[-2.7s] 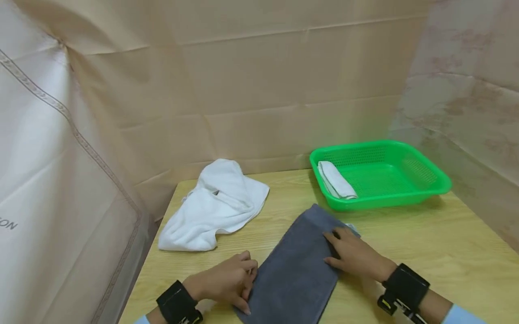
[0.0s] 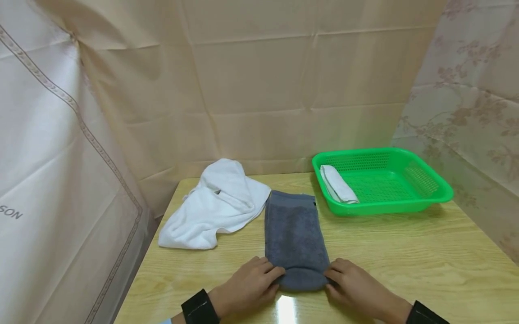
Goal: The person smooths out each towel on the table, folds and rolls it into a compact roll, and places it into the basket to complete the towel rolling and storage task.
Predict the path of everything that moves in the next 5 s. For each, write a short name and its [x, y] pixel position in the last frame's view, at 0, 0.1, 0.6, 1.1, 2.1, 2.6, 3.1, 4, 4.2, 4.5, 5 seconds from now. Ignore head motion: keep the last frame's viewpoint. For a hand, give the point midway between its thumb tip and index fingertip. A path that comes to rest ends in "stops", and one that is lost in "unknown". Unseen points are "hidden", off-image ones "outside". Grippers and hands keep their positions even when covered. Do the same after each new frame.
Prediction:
left hand: [283, 280] [282, 278] [282, 272] [283, 278] [280, 268] [277, 260] [278, 270] [279, 257] [279, 257] [276, 253] [277, 261]
right hand: [323, 283] [323, 281] [323, 268] [320, 274] [320, 265] [319, 257] [317, 258] [315, 254] [316, 253] [317, 250] [314, 264]

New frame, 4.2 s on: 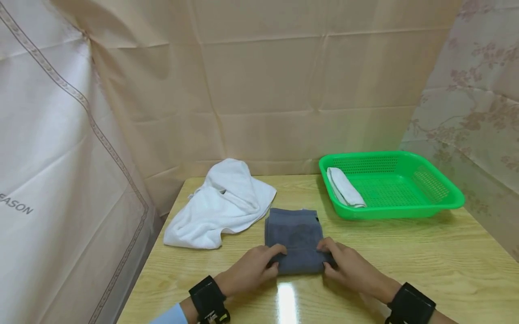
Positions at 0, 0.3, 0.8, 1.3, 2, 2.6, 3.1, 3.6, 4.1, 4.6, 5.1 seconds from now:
dark gray towel: [296, 242] [298, 242] [297, 242] [296, 243] [298, 247] [295, 245] [295, 247] [297, 251] [296, 251] [299, 255] [300, 257]
left hand: [284, 259] [281, 255] [281, 263] [280, 257] [281, 253] [280, 253] [280, 248] [283, 250] [281, 256] [281, 254] [285, 257]
right hand: [321, 257] [322, 254] [319, 267] [321, 262] [320, 253] [316, 260] [318, 254] [316, 250] [316, 254] [315, 251] [316, 246]

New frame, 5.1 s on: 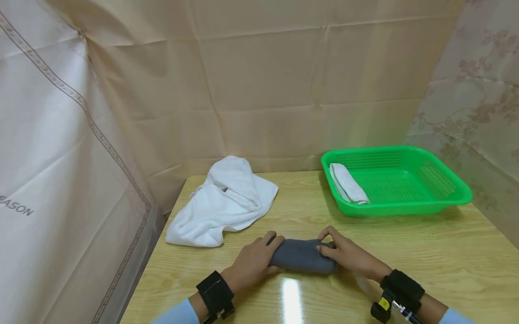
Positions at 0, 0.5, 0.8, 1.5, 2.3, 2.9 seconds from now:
dark gray towel: [302, 256] [299, 254] [298, 253] [294, 248] [293, 245] hidden
right hand: [318, 244] [314, 258] [314, 257] [296, 252] [299, 247] unknown

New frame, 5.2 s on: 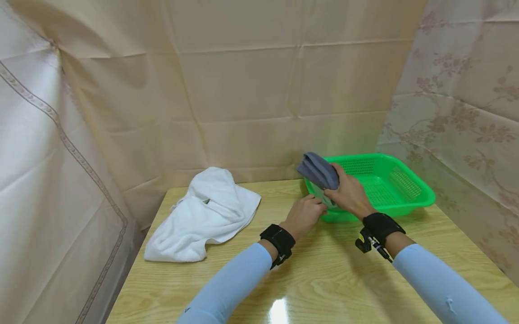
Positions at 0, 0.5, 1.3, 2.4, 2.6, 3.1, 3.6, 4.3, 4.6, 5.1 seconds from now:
dark gray towel: [320, 172] [326, 171] [338, 170] [346, 171] [346, 171] [348, 171] [348, 172] [348, 173] stops
right hand: [330, 176] [335, 175] [347, 175] [354, 176] [355, 175] [356, 176] [357, 177] stops

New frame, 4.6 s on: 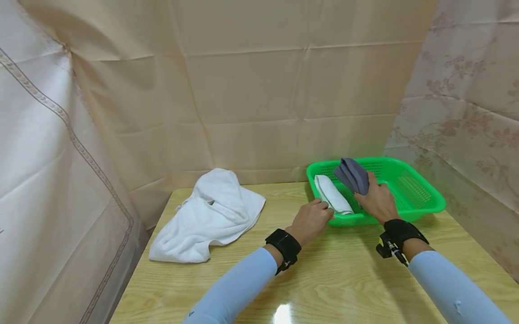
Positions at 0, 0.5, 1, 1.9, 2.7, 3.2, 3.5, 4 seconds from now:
dark gray towel: [354, 177] [353, 179] [352, 182] [349, 184] [348, 187] [346, 187] [348, 190] [343, 184]
left hand: [333, 218] [334, 217] [335, 217] [335, 217] [335, 218] [334, 217] [319, 210] [235, 222]
right hand: [363, 182] [363, 184] [362, 186] [360, 190] [359, 194] [356, 193] [357, 189] [342, 185]

